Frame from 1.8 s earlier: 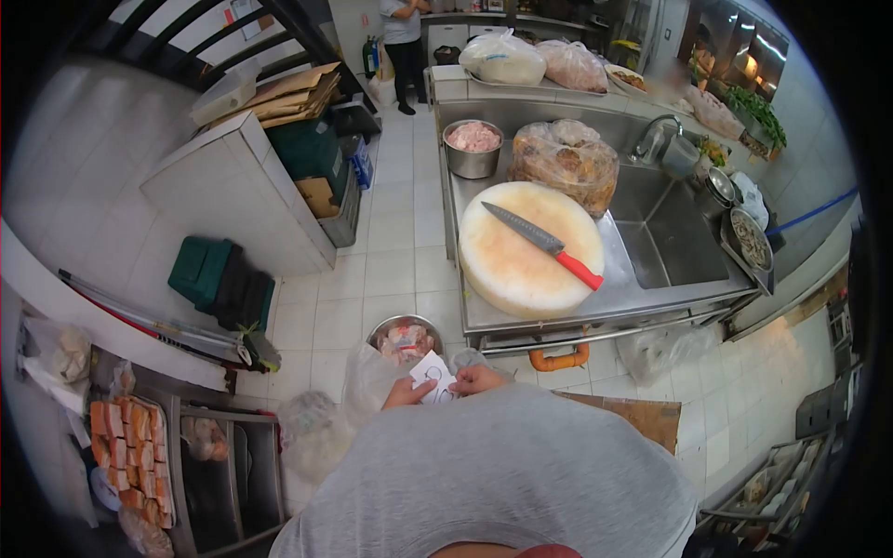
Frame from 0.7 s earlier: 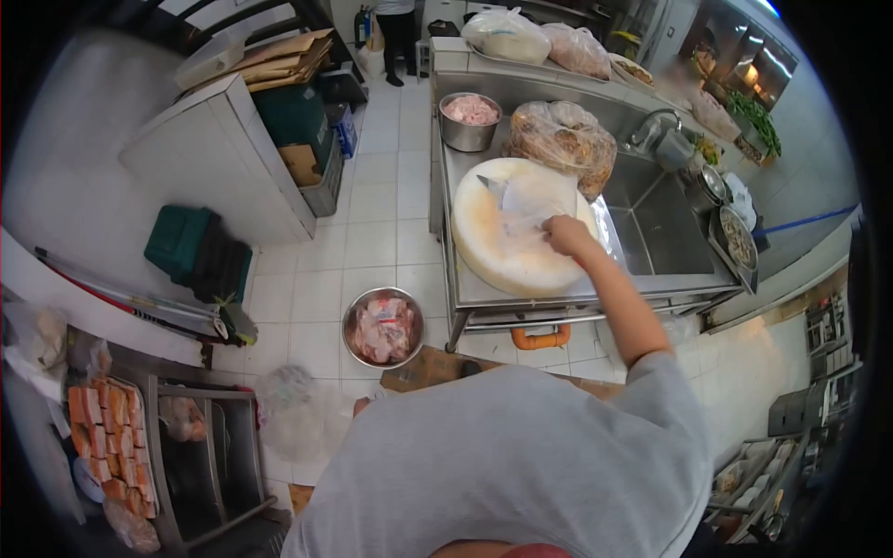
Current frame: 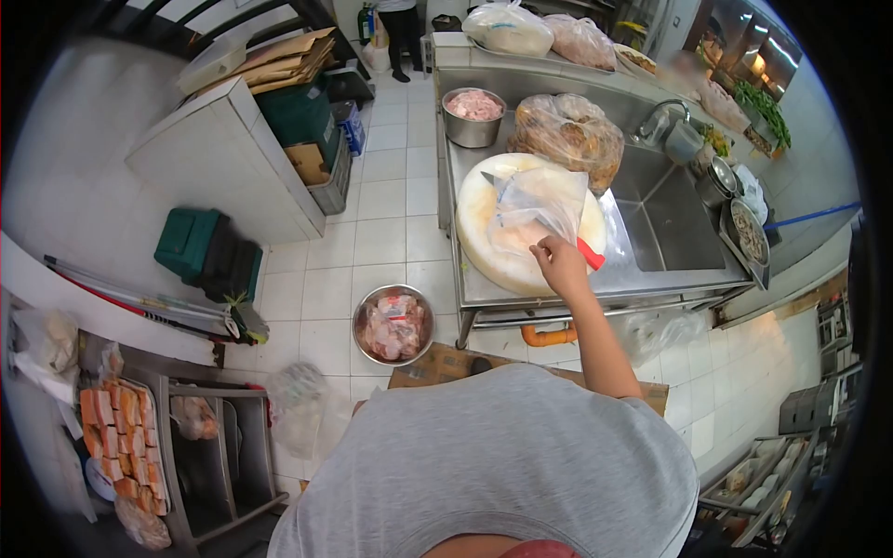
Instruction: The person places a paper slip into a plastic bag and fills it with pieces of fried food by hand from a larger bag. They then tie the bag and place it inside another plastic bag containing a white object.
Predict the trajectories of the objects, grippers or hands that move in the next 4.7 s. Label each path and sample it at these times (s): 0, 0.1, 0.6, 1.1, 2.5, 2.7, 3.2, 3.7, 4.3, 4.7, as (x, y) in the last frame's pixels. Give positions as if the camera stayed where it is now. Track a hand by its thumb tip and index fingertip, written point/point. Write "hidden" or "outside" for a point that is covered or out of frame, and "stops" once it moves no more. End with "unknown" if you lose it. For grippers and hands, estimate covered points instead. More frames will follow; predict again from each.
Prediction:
clear plastic bag with blue print: hidden hidden hidden (343, 374) hidden (271, 349) (381, 281) (470, 284) (613, 257) (560, 182)
white paper slips with handwriting: hidden hidden hidden hidden hidden (310, 325) (350, 278) (556, 312) (576, 290) (493, 214)
left hand: (380, 401)/(372, 407) (379, 400)/(371, 405) (385, 381)/(377, 387) (397, 353)/(390, 360) (294, 352)/(289, 357) (313, 330)/(308, 335) (347, 271)/(348, 274) (555, 310)/(556, 309) (571, 304)/(579, 293) (491, 212)/(486, 200)
right hand: (533, 249)/(542, 250) (534, 250)/(542, 252) (555, 233)/(558, 238) (556, 207)/(556, 210) (430, 285)/(436, 291) (432, 303)/(437, 306) (406, 322)/(411, 321) (527, 331)/(514, 312) (608, 281)/(641, 229) (588, 273)/(573, 245)

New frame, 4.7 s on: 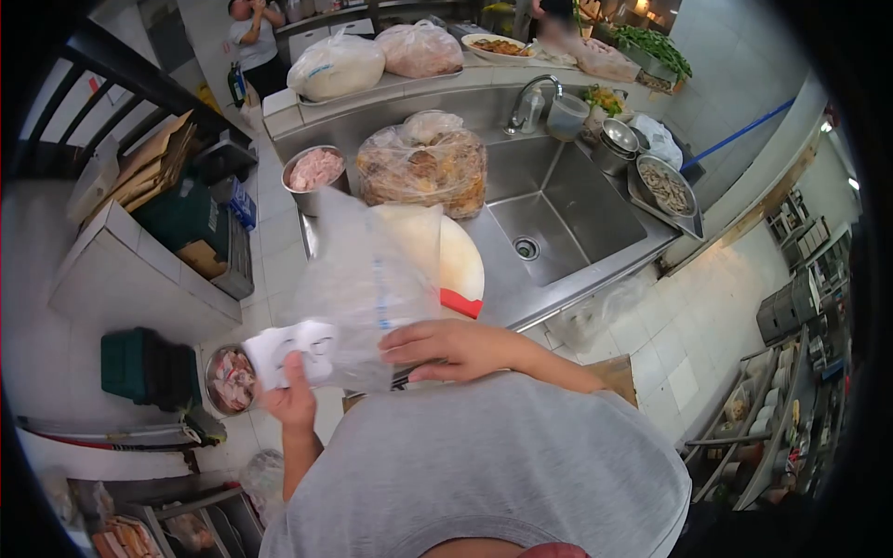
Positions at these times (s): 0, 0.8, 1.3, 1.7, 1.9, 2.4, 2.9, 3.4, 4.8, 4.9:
clear plastic bag with blue print: (356, 286) (310, 369) (338, 393) (347, 250) (458, 158) (419, 208) (393, 261) (400, 297) (476, 190) (460, 184)
clear plastic bag with blue print: hidden hidden hidden hidden (476, 157) (421, 304) (422, 317) (429, 293) stops
white paper slips with handwriting: (293, 353) (329, 439) (335, 452) (451, 221) (485, 198) (378, 280) (380, 308) (382, 265) (423, 256) (419, 265)
left hand: (290, 353)/(283, 339) (337, 442)/(320, 433) (350, 450)/(336, 447) (468, 228)/(462, 216) (485, 193)/(474, 178) (374, 283)/(368, 274) (380, 301)/(379, 283) (381, 258)/(376, 255) (464, 262)/(448, 252) (467, 259)/(456, 260)
right hand: (416, 383)/(387, 360) (418, 171)/(417, 167) (422, 183)/(423, 166) (440, 229)/(416, 182) (496, 179)/(483, 168) (458, 225)/(448, 209) (414, 324)/(401, 300) (427, 315)/(413, 298) (509, 221)/(496, 202) (506, 226)/(487, 206)

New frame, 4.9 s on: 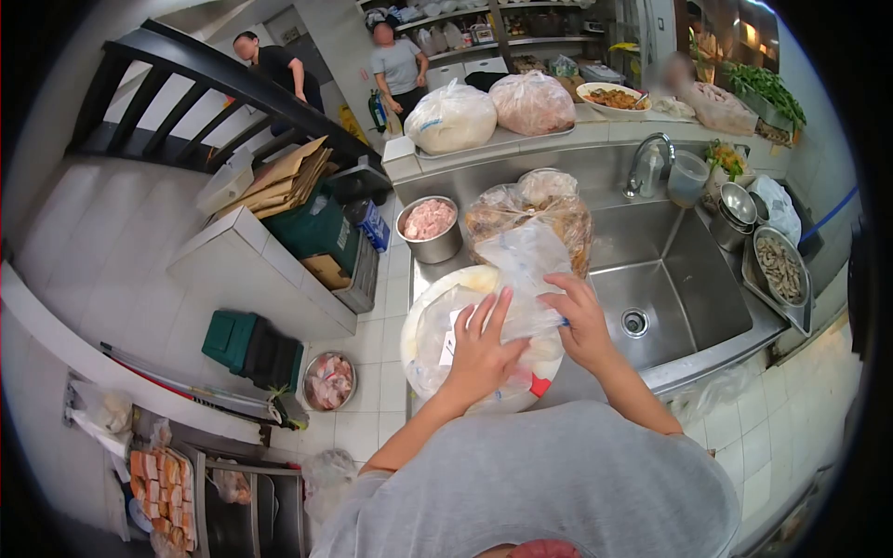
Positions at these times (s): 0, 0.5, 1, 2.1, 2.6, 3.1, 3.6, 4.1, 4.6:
clear plastic bag with blue print: (527, 272) (507, 274) (524, 251) hidden (308, 413) (464, 225) (496, 233) (501, 250) (500, 252)
piece of fried food: hidden hidden hidden hidden (529, 214) (500, 160) (510, 261) (514, 289) (512, 289)
left hand: (521, 348)/(510, 347) (458, 320)/(458, 327) (485, 348)/(480, 356) unknown
right hand: (567, 322)/(548, 300) (573, 291)/(574, 277) (502, 266)/(513, 227) (515, 250)/(520, 229) (529, 227)/(539, 209) (493, 175)/(511, 140) (489, 229)/(485, 224) (532, 220)/(536, 215) (529, 220)/(531, 214)

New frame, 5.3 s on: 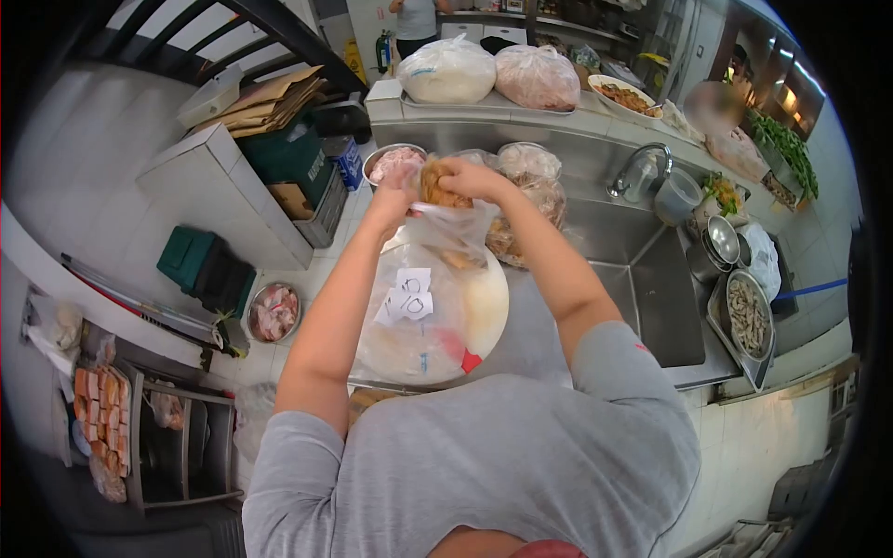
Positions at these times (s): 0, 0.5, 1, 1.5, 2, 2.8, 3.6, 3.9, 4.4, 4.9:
clear plastic bag with blue print: (452, 226) (436, 223) (441, 231) (450, 223) (449, 233) (441, 230) (437, 230) (445, 229) (444, 239) (443, 246)
piece of fried food: (442, 187) (440, 236) (446, 240) (450, 234) hidden hidden hidden hidden hidden hidden
piece of fried food: hidden hidden hidden (496, 197) (452, 161) (444, 230) (437, 230) (440, 232) (433, 240) hidden
piece of fried food: hidden hidden hidden hidden hidden hidden hidden (482, 183) (473, 182) (436, 245)
left hand: (419, 195)/(422, 164) (396, 216)/(393, 179) (401, 226)/(395, 187) (418, 212)/(411, 173) (425, 197)/(426, 164) (403, 215)/(395, 176) (404, 223)/(393, 182) (417, 228)/(410, 181) (417, 245)/(405, 196) (410, 245)/(398, 198)
right hand: (441, 187)/(429, 176) (491, 173)/(495, 183) (468, 223)/(464, 218) (492, 199)/(504, 193) (454, 182)/(449, 151) (496, 195)/(498, 189) (504, 187)/(508, 182) (490, 190)/(490, 171) (475, 185)/(481, 160) (429, 240)/(421, 227)

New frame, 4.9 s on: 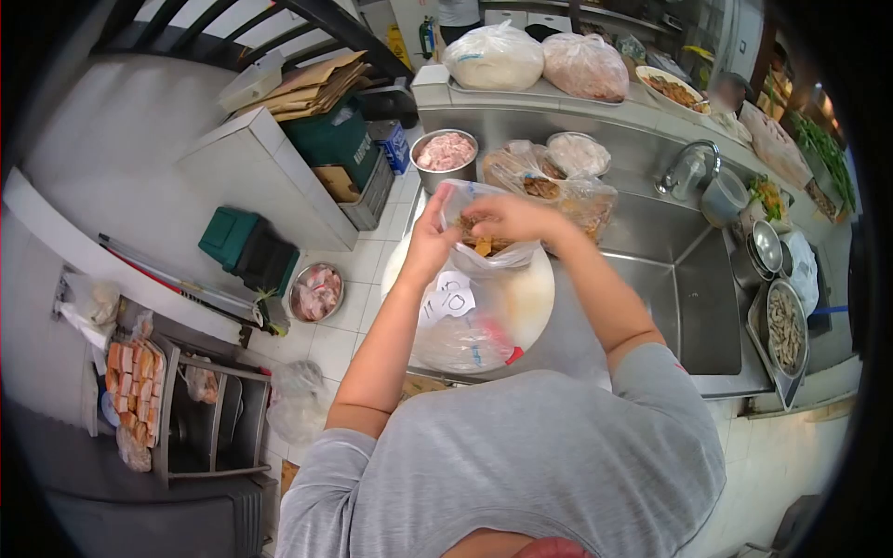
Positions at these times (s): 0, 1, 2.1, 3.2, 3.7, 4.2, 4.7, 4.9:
piece of fried food: hidden hidden (517, 228) (481, 245) (482, 249) (481, 251) (480, 246) (491, 244)
left hand: (457, 232)/(447, 184) (453, 253)/(445, 201) (455, 269)/(452, 213) (452, 267)/(442, 212) (454, 275)/(446, 222) (461, 274)/(454, 222) stops
right hand: (478, 228)/(469, 214) (517, 188)/(520, 178) (530, 247)/(534, 225) (531, 185)/(532, 183) (543, 175)/(544, 171) (499, 233)/(496, 220) (490, 229)/(489, 217) (515, 189)/(511, 187)

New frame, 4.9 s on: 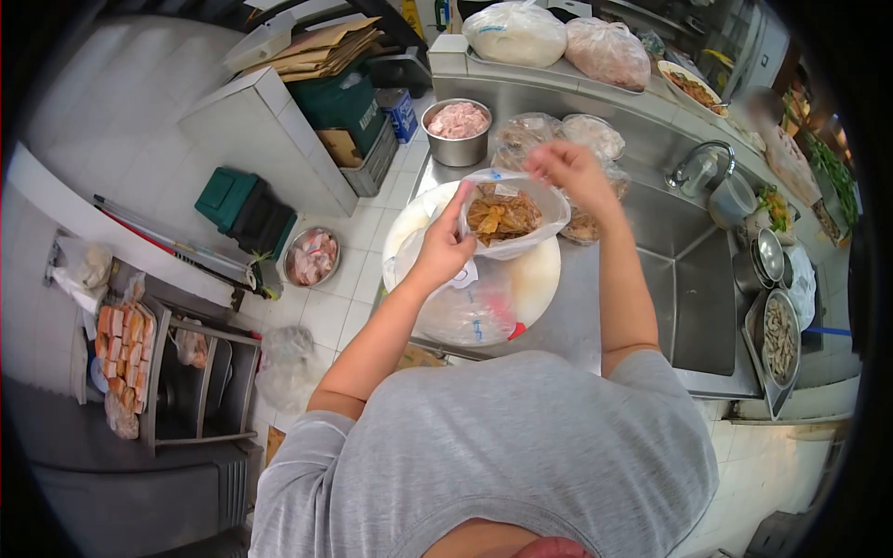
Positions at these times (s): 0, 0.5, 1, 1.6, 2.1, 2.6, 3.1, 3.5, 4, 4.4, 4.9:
clear plastic bag with blue print: (512, 215) (509, 218) (512, 212) (492, 211) (504, 221) (497, 199) (511, 197) (510, 202) (504, 216) stops
piece of fried food: hidden (552, 168) (580, 154) (485, 212) (495, 218) (495, 219) (511, 194) (507, 198) hidden hidden hidden
left hand: (471, 239)/(465, 183) (469, 244)/(460, 187) (476, 233)/(466, 177) (465, 228)/(455, 175) (466, 229)/(453, 175) (485, 147)/(495, 123) (476, 178)/(480, 139) (469, 194)/(471, 149) stops
right hand: (535, 161)/(530, 159) (555, 176)/(560, 159) (601, 167)/(599, 142) (491, 235)/(479, 212) (515, 244)/(517, 226) (504, 173)/(505, 173) (464, 278)/(479, 268) (481, 274)/(476, 249) (475, 201)/(473, 197) (469, 186)/(477, 171) (461, 193)/(459, 191)

